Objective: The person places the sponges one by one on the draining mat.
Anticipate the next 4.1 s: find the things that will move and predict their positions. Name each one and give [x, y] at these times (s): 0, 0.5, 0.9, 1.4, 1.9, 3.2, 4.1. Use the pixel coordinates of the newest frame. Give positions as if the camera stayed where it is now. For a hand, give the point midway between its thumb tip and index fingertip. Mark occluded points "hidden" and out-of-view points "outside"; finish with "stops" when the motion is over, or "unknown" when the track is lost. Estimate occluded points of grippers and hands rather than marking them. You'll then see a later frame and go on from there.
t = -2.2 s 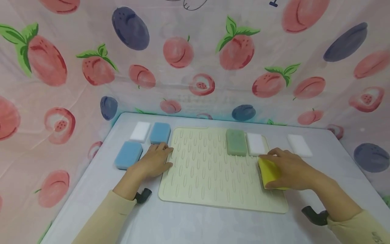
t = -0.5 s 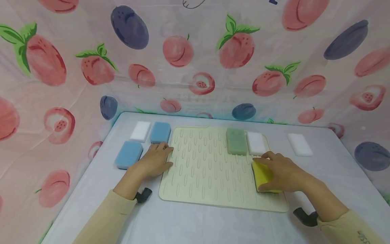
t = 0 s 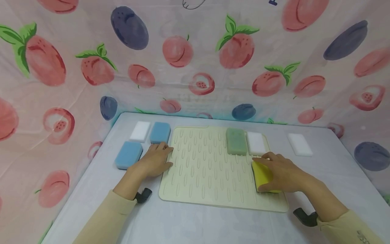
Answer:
right hand: [254, 175] [255, 174] [260, 169] [271, 162] [278, 156] [293, 149] [296, 147]

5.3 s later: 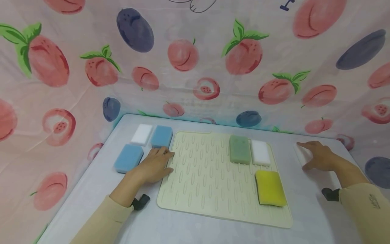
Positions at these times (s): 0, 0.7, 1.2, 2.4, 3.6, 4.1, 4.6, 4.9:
white sponge: [308, 155] [305, 155] [305, 154] [306, 157] [298, 157] [293, 158] [290, 158] [288, 159]
right hand: [301, 156] [299, 155] [299, 155] [298, 154] [289, 156] [285, 157] [280, 158] [279, 159]

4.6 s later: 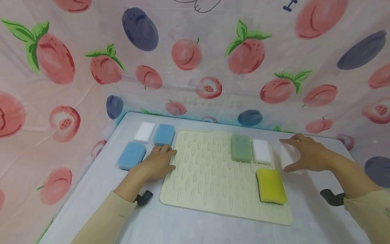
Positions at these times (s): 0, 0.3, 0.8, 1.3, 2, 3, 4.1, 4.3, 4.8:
white sponge: [291, 157] [289, 157] [286, 159] [284, 161] [277, 163] [267, 166] [257, 168] [255, 169] [251, 172]
right hand: [281, 156] [280, 158] [277, 159] [273, 160] [267, 162] [257, 165] [247, 168] [246, 169] [242, 170]

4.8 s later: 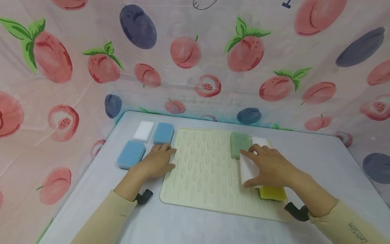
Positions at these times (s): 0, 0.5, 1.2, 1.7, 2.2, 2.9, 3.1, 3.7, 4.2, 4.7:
white sponge: [251, 169] [248, 172] [245, 175] [244, 177] stops
right hand: [242, 168] [240, 170] [236, 173] [235, 175] [234, 177] [233, 178] [233, 177] [234, 173] [238, 164] [242, 157]

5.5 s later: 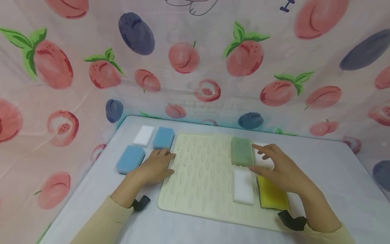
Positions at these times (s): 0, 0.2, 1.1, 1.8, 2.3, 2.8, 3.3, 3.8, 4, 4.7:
left hand: [176, 162] [176, 162] [176, 162] [176, 162] [176, 162] [176, 162] [176, 158] [173, 144] [172, 140] [174, 139]
right hand: [252, 156] [255, 155] [275, 150] [278, 157] [275, 162] [274, 164] stops

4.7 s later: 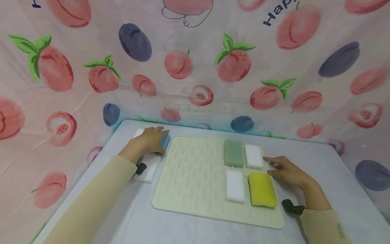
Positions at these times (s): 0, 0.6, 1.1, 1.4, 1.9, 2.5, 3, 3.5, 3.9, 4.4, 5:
blue sponge: [160, 142] [160, 142] [160, 142] [159, 143] [161, 142] [162, 141] [165, 140] [169, 141] [172, 143] [176, 144] [180, 145]
left hand: [169, 141] [169, 142] [168, 142] [168, 142] [170, 142] [172, 141] [175, 140] [178, 141] [182, 142] [185, 144] [190, 146]

